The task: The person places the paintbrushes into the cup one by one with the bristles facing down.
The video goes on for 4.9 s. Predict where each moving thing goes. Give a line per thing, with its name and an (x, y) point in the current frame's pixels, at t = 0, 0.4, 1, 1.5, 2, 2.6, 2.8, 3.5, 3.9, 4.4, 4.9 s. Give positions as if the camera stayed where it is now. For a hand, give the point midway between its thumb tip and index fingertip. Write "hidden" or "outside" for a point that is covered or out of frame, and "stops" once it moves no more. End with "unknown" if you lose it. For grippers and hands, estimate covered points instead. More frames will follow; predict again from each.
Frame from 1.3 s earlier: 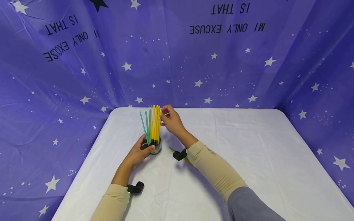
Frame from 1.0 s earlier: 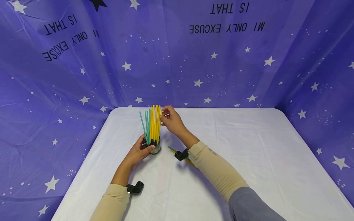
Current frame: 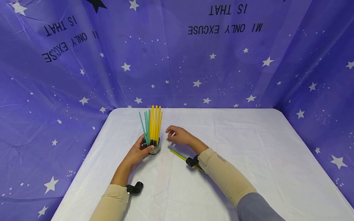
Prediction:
teal paintbrush: (185, 157) (185, 157) (185, 157) (185, 157) (185, 157) (185, 157) (185, 157) (186, 156) (187, 156) (185, 148) (175, 137)
right hand: (166, 137) (169, 146) (170, 150) (171, 150) (171, 150) (171, 149) (172, 149) (173, 149) (174, 146) (172, 133) (169, 116)

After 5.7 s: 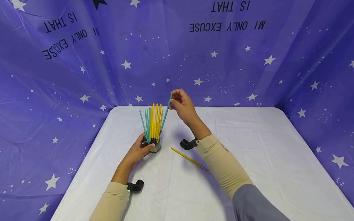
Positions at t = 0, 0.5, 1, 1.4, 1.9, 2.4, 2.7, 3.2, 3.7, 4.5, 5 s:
teal paintbrush: (165, 118) (160, 127) stops
yellow paintbrush: (190, 160) (190, 160) (190, 160) (190, 160) (190, 160) (190, 160) (190, 160) (190, 159) (186, 149) (167, 122) (160, 125)
right hand: (170, 97) (162, 108) (161, 111) (163, 117) (169, 138) (173, 149) (174, 152) (175, 150) (172, 134) (169, 102) (163, 108)

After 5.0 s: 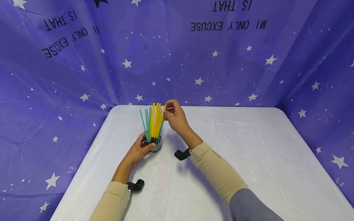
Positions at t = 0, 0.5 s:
right hand: (164, 108) (160, 115)

